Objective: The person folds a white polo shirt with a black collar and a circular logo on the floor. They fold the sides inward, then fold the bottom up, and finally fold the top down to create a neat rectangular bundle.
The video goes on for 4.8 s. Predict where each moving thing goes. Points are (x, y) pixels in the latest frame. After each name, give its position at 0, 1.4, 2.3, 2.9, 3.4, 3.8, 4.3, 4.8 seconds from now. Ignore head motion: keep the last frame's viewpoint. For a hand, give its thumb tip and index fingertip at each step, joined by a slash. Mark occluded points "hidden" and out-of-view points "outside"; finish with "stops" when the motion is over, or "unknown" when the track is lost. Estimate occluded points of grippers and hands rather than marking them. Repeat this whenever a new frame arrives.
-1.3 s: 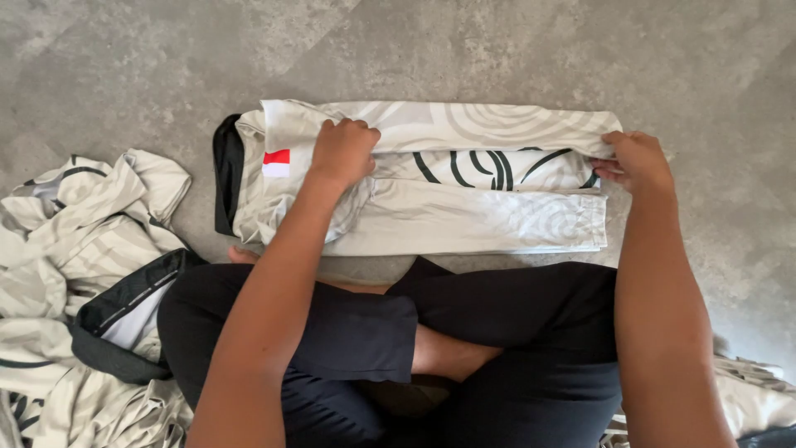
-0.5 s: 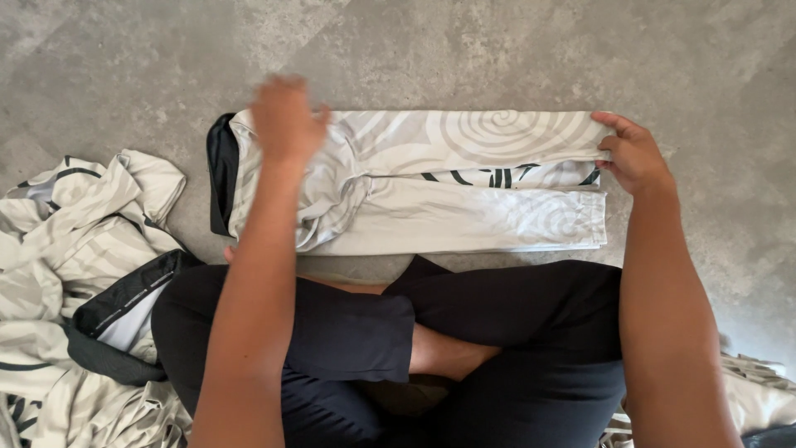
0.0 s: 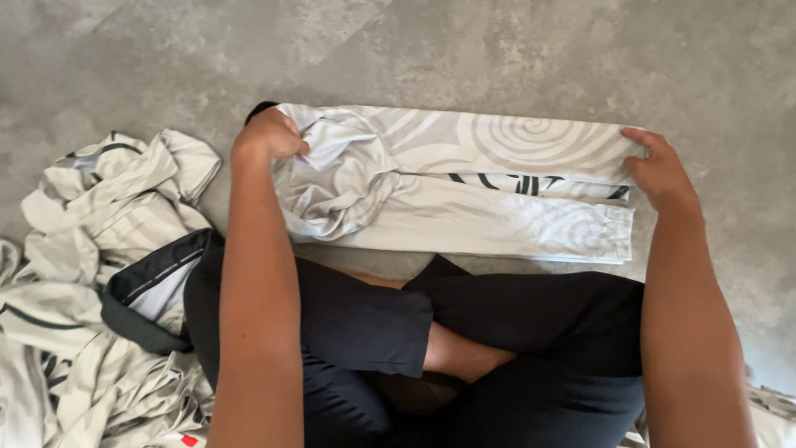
left hand: (306, 154)/(297, 152) (307, 89)/(290, 87) (305, 87)/(305, 95) (285, 103)/(267, 51) (291, 97)/(261, 71) (390, 148)/(392, 131) (404, 169)/(390, 159) (365, 119)/(359, 96)
right hand: (630, 163)/(622, 133) (623, 157)/(617, 133) (619, 150)/(618, 132) (616, 146)/(627, 128) (621, 145)/(630, 125) (626, 144)/(634, 124) (632, 146)/(640, 126) (537, 143)/(549, 106)

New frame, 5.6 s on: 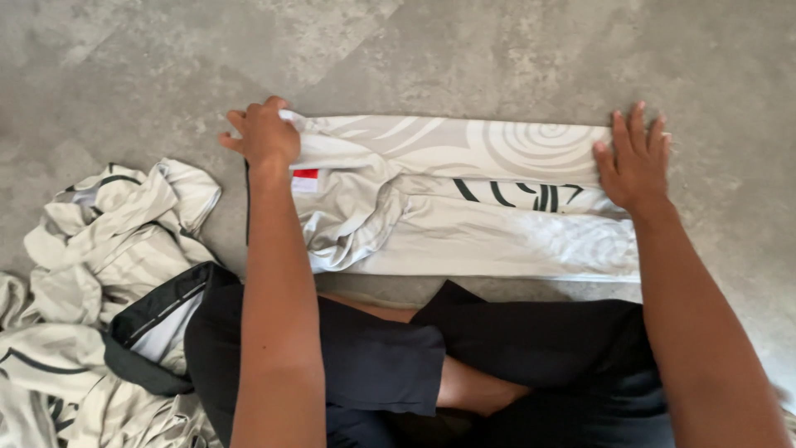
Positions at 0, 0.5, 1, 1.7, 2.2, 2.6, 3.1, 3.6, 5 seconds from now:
left hand: (282, 125)/(290, 110) (270, 116)/(282, 107) (362, 104)/(349, 83) (435, 162)/(413, 117) (421, 164)/(411, 132) (404, 175)/(405, 171) (395, 175)/(397, 173) (405, 186)/(403, 178) (424, 154)/(419, 135)
right hand: (600, 145)/(618, 114) (600, 140)/(617, 110) (622, 133)/(647, 101) (537, 161)/(542, 122) (659, 140)/(693, 121) (680, 191)/(669, 201) (655, 188)/(661, 202) (665, 183)/(668, 187) (668, 157)/(689, 144)

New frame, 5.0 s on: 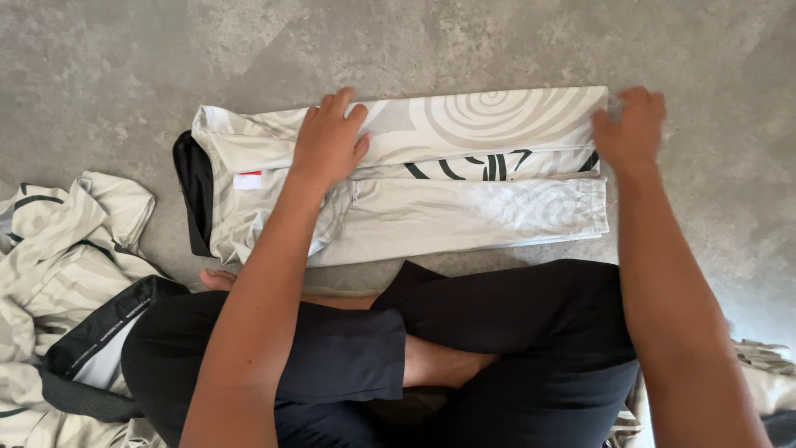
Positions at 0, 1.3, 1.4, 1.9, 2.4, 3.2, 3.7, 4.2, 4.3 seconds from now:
white long-sleeved polo shirt with black collar: (400, 178) (399, 180) (399, 180) (397, 180) (405, 184) (398, 224) (399, 202) stops
left hand: (365, 136)/(357, 116) (385, 155)/(381, 114) (384, 154)/(381, 115) (341, 118)/(344, 105) (275, 249)/(236, 221) (323, 235)/(310, 208) (312, 221)/(296, 203) (298, 183)/(295, 177) (301, 186)/(299, 170)
right hand: (604, 114)/(622, 99) (478, 139)/(478, 99) (528, 126)/(542, 81) (531, 125)/(561, 88) (462, 214)/(459, 168) (334, 262)/(344, 240) (449, 197)/(453, 175) (490, 201)/(494, 201) (494, 189)/(496, 178)

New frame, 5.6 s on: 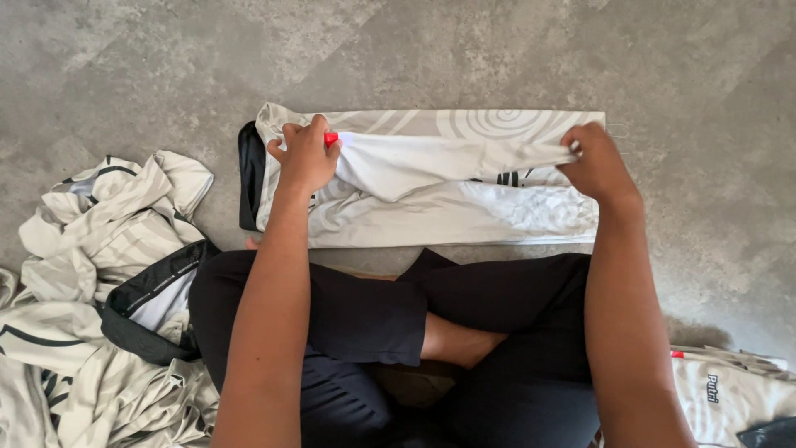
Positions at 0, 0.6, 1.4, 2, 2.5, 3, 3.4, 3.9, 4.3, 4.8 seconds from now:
left hand: (334, 146)/(326, 141) (316, 150)/(311, 143) (297, 140)/(299, 125) (293, 140)/(290, 144) (287, 120)/(290, 121) (299, 114)/(303, 117) (290, 101)/(296, 104) (293, 101)/(293, 104) (294, 105)/(295, 108) (296, 107)/(292, 100)
right hand: (555, 165)/(564, 149) (552, 187)/(566, 168) (611, 126)/(629, 120) (602, 126)/(610, 125) (612, 118)/(629, 121) (600, 121)/(599, 115) (604, 124)/(601, 122) (604, 117)/(605, 114) (596, 118)/(602, 117) (593, 126)/(609, 122)

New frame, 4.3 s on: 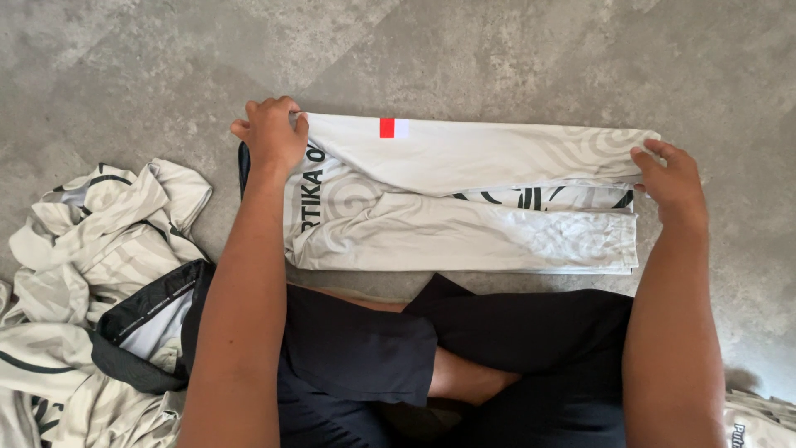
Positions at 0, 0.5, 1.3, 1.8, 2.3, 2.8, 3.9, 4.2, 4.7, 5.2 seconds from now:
left hand: (300, 117)/(301, 120) (303, 121)/(298, 112) (417, 177)/(396, 136) (412, 174)/(399, 135) (412, 172)/(398, 135) (413, 173)/(398, 135) (271, 131)/(276, 122) (296, 136)/(293, 111) (306, 118)/(297, 125) (302, 121)/(285, 125)
right hand: (637, 149)/(643, 144) (632, 154)/(649, 148) (520, 163)/(537, 128) (466, 183)/(474, 140) (601, 138)/(637, 121) (490, 171)/(495, 134) (504, 165)/(510, 130) stops

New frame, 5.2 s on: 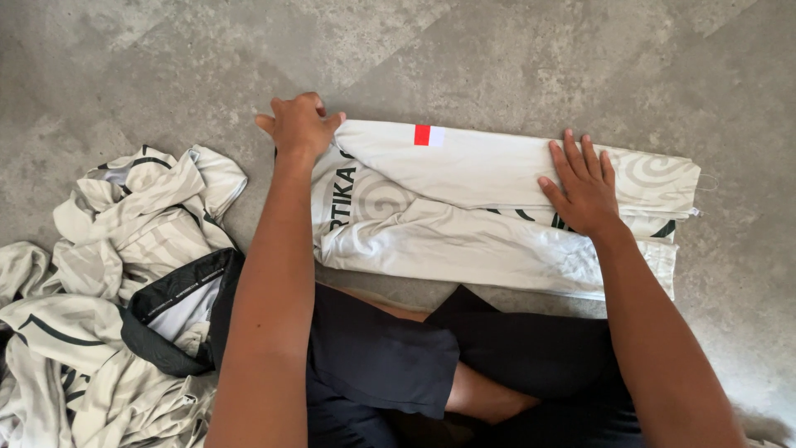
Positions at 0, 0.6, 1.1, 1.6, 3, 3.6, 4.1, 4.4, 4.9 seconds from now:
white long-sleeved polo shirt with black collar: (485, 207) (484, 208) (479, 206) (476, 208) (464, 204) stops
left hand: (342, 119)/(324, 121) (344, 123)/(323, 121) (415, 140)/(419, 88) (452, 191)/(461, 155) (448, 187)/(456, 151) (389, 123)/(393, 116) (382, 121)/(387, 122) (382, 121)/(388, 121) (411, 126)/(415, 107)
right hand: (539, 181)/(550, 145) (539, 182)/(550, 145) (544, 181)/(553, 142) (652, 173)/(678, 154) (692, 184)/(706, 164) (689, 169)/(696, 165) (691, 167)/(697, 164) (692, 166)/(699, 163) (692, 160)/(697, 147)

